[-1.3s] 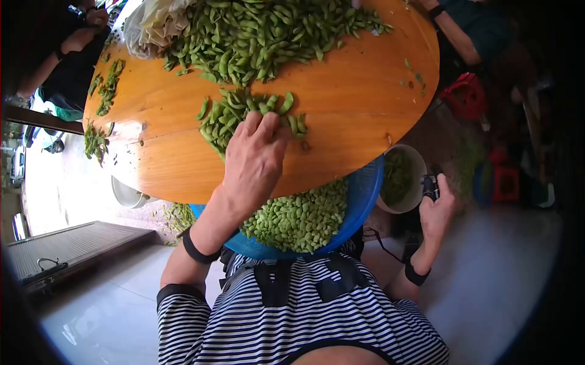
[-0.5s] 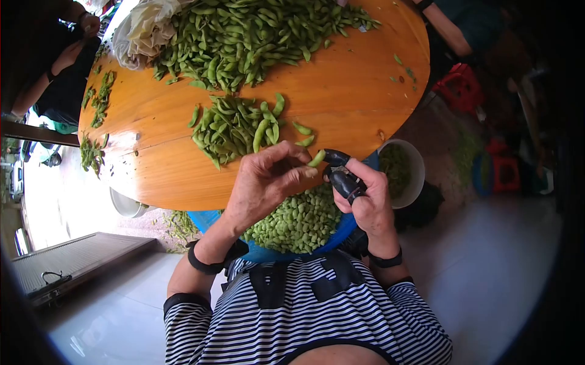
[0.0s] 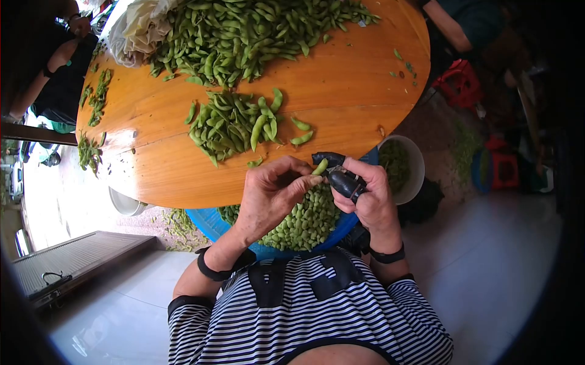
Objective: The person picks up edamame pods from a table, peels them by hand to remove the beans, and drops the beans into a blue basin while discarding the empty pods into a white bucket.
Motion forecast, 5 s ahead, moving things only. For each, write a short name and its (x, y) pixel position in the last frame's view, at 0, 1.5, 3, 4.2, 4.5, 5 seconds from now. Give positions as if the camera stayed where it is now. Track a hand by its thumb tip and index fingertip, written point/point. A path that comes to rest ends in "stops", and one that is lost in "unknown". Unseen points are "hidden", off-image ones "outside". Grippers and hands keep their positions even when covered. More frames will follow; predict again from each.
green edamame pod: (320, 167) (323, 181) (326, 171) (318, 186) (392, 176) hidden
green edamame pod: (303, 139) (303, 139) (303, 139) (303, 139) (303, 139) (314, 159)
left hand: (316, 180)/(312, 178) (329, 185)/(317, 175) (321, 172)/(327, 167) (322, 189)/(325, 193) (317, 218)/(326, 206) (305, 158)/(310, 144)
right hand: (353, 190)/(338, 188) (345, 196)/(337, 186) (338, 190)/(344, 174) (349, 192)/(333, 177) (404, 189)/(401, 174) (373, 191)/(359, 171)

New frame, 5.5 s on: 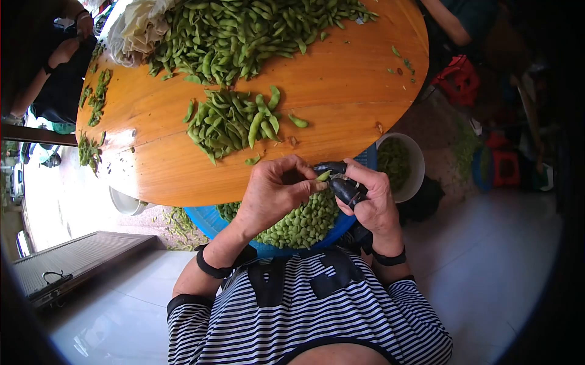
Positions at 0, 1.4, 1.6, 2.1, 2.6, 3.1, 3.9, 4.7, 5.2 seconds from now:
green edamame pod: (323, 176) (308, 177) (306, 178) (315, 187) (383, 175) hidden hidden hidden hidden
green edamame pod: (298, 120) (298, 120) (298, 120) (298, 120) (298, 120) (317, 135) (321, 186) (319, 180) (317, 177)
left hand: (316, 184)/(312, 182) (306, 181)/(318, 176) (306, 181)/(319, 177) (313, 188)/(326, 188) (313, 205)/(331, 197) (303, 139)/(313, 125) (315, 189)/(313, 187) (314, 181)/(315, 187) (308, 178)/(310, 176)
right hand: (345, 197)/(344, 190) (327, 208)/(328, 189) (328, 209)/(329, 188) (345, 196)/(339, 188) (390, 169)/(394, 160) (371, 183)/(366, 169) (347, 189)/(329, 162) (338, 197)/(333, 175) (334, 194)/(333, 179)

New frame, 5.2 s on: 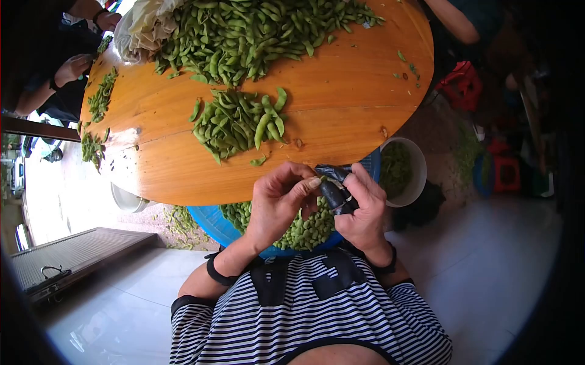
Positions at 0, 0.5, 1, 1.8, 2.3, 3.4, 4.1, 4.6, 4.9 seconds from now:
green edamame pod: (323, 180) (330, 191) hidden hidden hidden hidden hidden hidden hidden
long green edamame pod: (261, 130) (261, 130) (282, 145) (317, 170) (317, 184) (325, 183) (323, 184) (318, 182) (313, 182)
left hand: (314, 181)/(315, 179) (319, 199)/(326, 199) (256, 143)/(256, 129) (300, 177)/(298, 174) (327, 188)/(313, 169) (320, 190)/(316, 183) (322, 189)/(322, 189) (319, 188)/(311, 196) (310, 184)/(318, 188)
right hand: (339, 197)/(339, 182) (351, 201)/(332, 175) (431, 179)/(434, 162) (342, 187)/(321, 179) (341, 208)/(333, 184) (348, 193)/(346, 196) (347, 212)/(339, 192) (337, 208)/(336, 189) (328, 210)/(331, 193)

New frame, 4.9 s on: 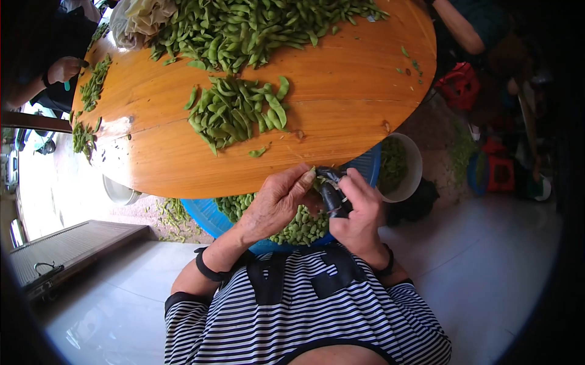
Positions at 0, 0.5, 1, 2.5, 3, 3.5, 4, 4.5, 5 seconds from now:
long green edamame pod: (315, 175) (311, 181) (324, 179) (319, 176) (322, 171) (333, 176) (347, 183) (339, 179) (344, 177)
left hand: (313, 176)/(320, 181) (309, 185)/(326, 181) (321, 181)/(324, 166) (315, 181)/(320, 177) (309, 173)/(321, 169) (315, 181)/(331, 175) (326, 186)/(332, 169) (337, 191)/(341, 186) (337, 197)/(341, 193)
right hand: (331, 204)/(334, 186) (321, 211)/(325, 189) (346, 190)/(344, 177) (335, 187)/(335, 169) (334, 178)/(335, 163) (356, 177)/(356, 159) (366, 177)/(366, 161) (361, 177)/(353, 155) (371, 181)/(358, 155)

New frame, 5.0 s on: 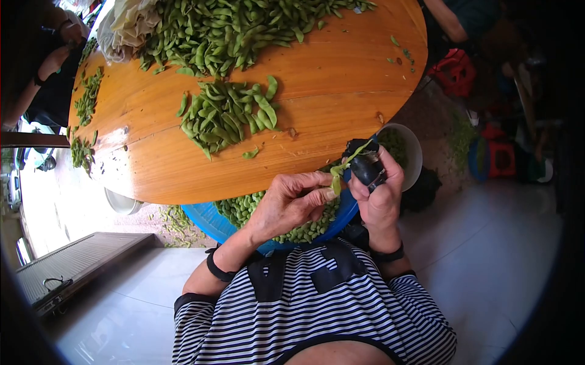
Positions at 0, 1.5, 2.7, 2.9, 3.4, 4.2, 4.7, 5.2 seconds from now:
long green edamame pod: (339, 172) (411, 154) hidden hidden hidden hidden hidden hidden
thin green edamame pod: hidden hidden (316, 163) (315, 166) (343, 167) hidden hidden hidden
short green edamame pod: hidden hidden (292, 138) (292, 138) (292, 138) (318, 168) (320, 188) (364, 170)
left hand: (333, 193)/(337, 188) (316, 212)/(331, 204) (311, 168)/(309, 164) (315, 171)/(310, 164) (331, 185)/(331, 168) (321, 177)/(307, 172) (314, 190)/(306, 174) (280, 200)/(289, 196)
right hand: (367, 175)/(352, 149) (438, 172)/(442, 156) (332, 169)/(334, 171) (333, 172)/(327, 167) (363, 170)/(356, 158) (340, 196)/(331, 177) (344, 199)/(333, 184) (360, 182)/(354, 178)

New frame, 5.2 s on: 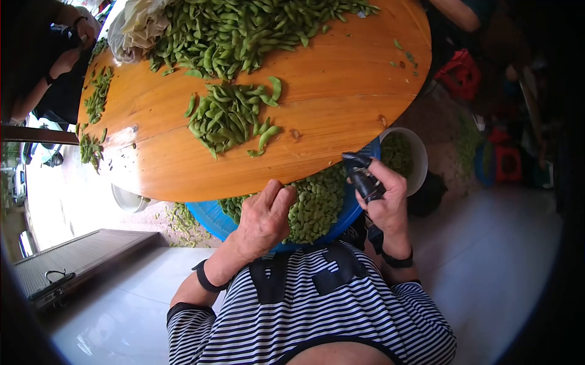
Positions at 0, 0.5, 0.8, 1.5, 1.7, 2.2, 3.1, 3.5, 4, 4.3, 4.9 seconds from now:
short green edamame pod: (364, 170) (395, 158) hidden hidden hidden hidden hidden hidden hidden hidden hidden
green edamame pod: (267, 137) (267, 137) (280, 144) (313, 163) (315, 176) (309, 172) hidden hidden hidden hidden hidden
left hand: (282, 199)/(291, 195) (269, 160)/(277, 134) (258, 145)/(263, 127) (306, 167)/(307, 167) (305, 169)/(309, 176) (303, 177)/(309, 182) (269, 169)/(277, 154) (269, 121)/(269, 115) (263, 128)/(271, 119) (274, 148)/(271, 144) (268, 225)/(264, 221)
right hand: (361, 183)/(355, 178) (408, 164)/(412, 154) (415, 174)/(415, 155) (342, 180)/(332, 170) (348, 186)/(329, 180) (337, 194)/(333, 176) (429, 183)/(427, 163) (412, 182)/(410, 162) (391, 194)/(386, 175) (354, 206)/(349, 192) (315, 191)/(299, 172)

